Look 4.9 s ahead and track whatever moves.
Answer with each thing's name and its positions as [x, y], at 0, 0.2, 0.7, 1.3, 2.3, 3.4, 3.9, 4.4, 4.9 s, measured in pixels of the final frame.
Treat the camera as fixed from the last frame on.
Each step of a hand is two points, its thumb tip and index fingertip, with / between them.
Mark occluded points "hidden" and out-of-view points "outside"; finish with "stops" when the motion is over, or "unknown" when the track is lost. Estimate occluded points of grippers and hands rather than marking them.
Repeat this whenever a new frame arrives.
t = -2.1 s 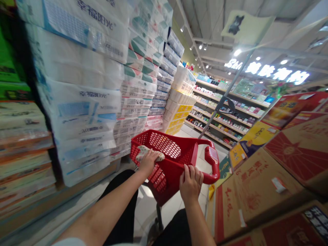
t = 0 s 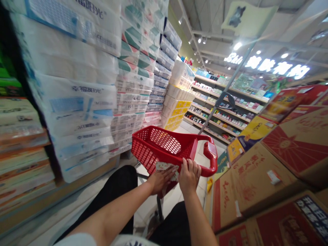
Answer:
white patterned cleaning cloth: [167, 169] [168, 167] [168, 168] [160, 168] [163, 181] [168, 177] [175, 170] [178, 180] [173, 179]
left hand: [169, 181]/[177, 171] [171, 180]/[177, 169] [168, 179]/[176, 170] [159, 170]/[166, 161] [166, 184]/[170, 180] [171, 182]/[177, 171] [177, 185]/[182, 174] [178, 185]/[186, 177] [174, 188]/[182, 179]
right hand: [184, 167]/[184, 159] [184, 166]/[184, 158] [184, 167]/[184, 159] [185, 167]/[183, 158] [184, 166]/[184, 159] [188, 166]/[186, 160] [192, 165]/[192, 160] [191, 165]/[191, 161] [187, 162]/[188, 158]

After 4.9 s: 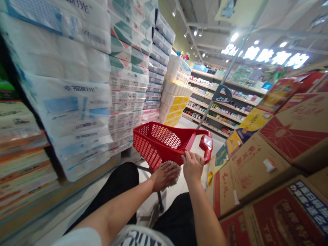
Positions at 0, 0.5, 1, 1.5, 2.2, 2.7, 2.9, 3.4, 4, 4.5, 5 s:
left hand: [173, 181]/[180, 172] [172, 181]/[181, 172] [173, 182]/[181, 174] [176, 180]/[183, 172] [170, 182]/[180, 173] [171, 178]/[179, 166] [171, 179]/[179, 166] [171, 184]/[179, 172] [169, 185]/[178, 174] [168, 184]/[176, 175] [169, 185]/[175, 177]

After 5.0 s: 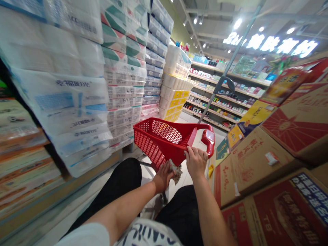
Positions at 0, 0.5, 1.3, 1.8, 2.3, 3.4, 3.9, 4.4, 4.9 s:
white patterned cleaning cloth: [174, 171] [169, 172] [174, 172] [173, 172] hidden [171, 167] [169, 169] [166, 174] [171, 166]
left hand: [170, 179]/[176, 171] [167, 183]/[171, 175] [171, 181]/[175, 173] [174, 170]/[177, 168] [176, 149]/[181, 146] [177, 144]/[176, 147] stops
right hand: [187, 151]/[188, 147] [187, 151]/[188, 147] [189, 160]/[188, 152] [175, 172]/[175, 173] unknown

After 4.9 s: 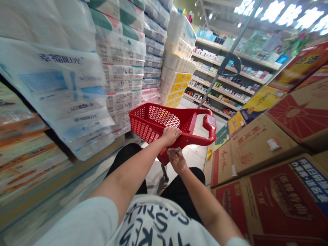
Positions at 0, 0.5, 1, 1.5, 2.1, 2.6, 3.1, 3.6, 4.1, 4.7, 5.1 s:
white patterned cleaning cloth: [174, 151] [179, 147] [183, 141] [183, 141] [183, 143] [184, 143] [186, 143] [185, 144] [191, 143] [188, 142] [190, 145]
left hand: [180, 132]/[179, 134] [180, 133]/[179, 136] [179, 133]/[178, 135] [179, 134]/[178, 135] [177, 140]/[181, 134] stops
right hand: [171, 157]/[166, 155] [176, 149]/[173, 146] [185, 141]/[182, 135] [186, 140]/[183, 135] [186, 141]/[184, 137] [186, 142]/[184, 140] [190, 143]/[188, 139] [191, 142]/[188, 138] [195, 141]/[195, 138] [194, 139]/[193, 134] [198, 142]/[195, 136]

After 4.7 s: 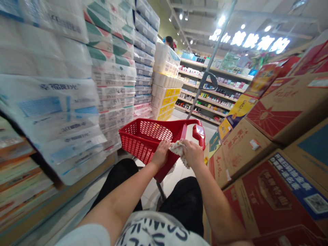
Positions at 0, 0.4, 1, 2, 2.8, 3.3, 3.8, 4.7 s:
small red shopping cart: [157, 141] [158, 142] [157, 142] [158, 142] [171, 139] [174, 142] [175, 143] [179, 138]
white patterned cleaning cloth: [179, 150] [181, 153] [183, 155] [183, 155] [175, 152] [169, 156] [166, 157] [169, 156]
left hand: [167, 150]/[172, 143] [167, 150]/[172, 144] [167, 149]/[172, 143] [168, 149]/[172, 144] [169, 140]/[172, 142] unknown
right hand: [184, 147]/[183, 142] [187, 150]/[184, 145] [187, 153]/[182, 149] [190, 154]/[185, 149] [176, 148]/[176, 145] [170, 150]/[172, 146] [167, 150]/[171, 147] [182, 133]/[182, 139]

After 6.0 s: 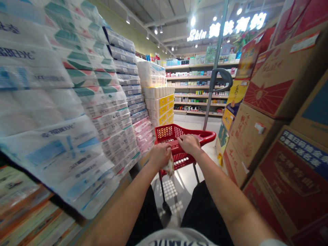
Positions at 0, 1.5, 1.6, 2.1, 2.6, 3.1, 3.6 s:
white patterned cleaning cloth: [170, 165] [171, 168] [174, 168] [175, 168] [176, 167] [177, 166] hidden
left hand: [169, 150]/[172, 149] [175, 150]/[172, 151] stops

